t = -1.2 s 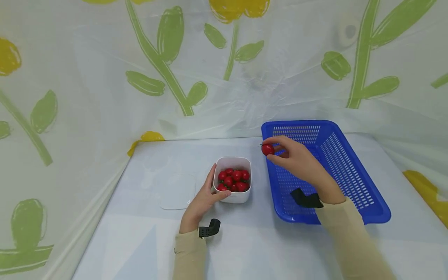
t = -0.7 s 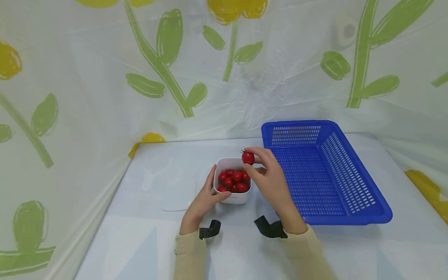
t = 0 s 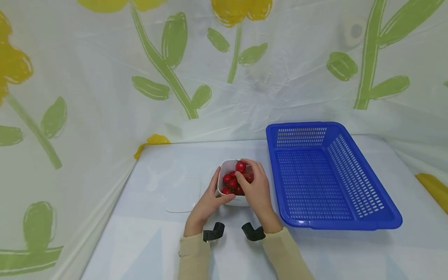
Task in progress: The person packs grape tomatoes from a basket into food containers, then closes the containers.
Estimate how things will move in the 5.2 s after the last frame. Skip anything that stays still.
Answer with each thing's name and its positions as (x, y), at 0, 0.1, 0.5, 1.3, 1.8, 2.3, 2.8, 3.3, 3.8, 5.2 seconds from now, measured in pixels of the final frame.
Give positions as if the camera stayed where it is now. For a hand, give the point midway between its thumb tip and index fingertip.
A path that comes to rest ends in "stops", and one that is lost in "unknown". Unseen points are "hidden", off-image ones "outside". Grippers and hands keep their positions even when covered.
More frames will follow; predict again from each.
translucent plastic lid: (184, 194) (184, 194) (184, 194) (184, 194) (184, 194) (184, 194) (184, 194) (182, 193) (197, 183) (236, 176)
left hand: (225, 181) (225, 181) (226, 181) (225, 182) (196, 174) (172, 180) (171, 186) (161, 186) (177, 168) (223, 174)
right hand: (237, 166) (238, 166) (239, 168) (239, 171) (214, 183) (195, 199) (197, 201) (195, 194) (218, 175) (245, 173)

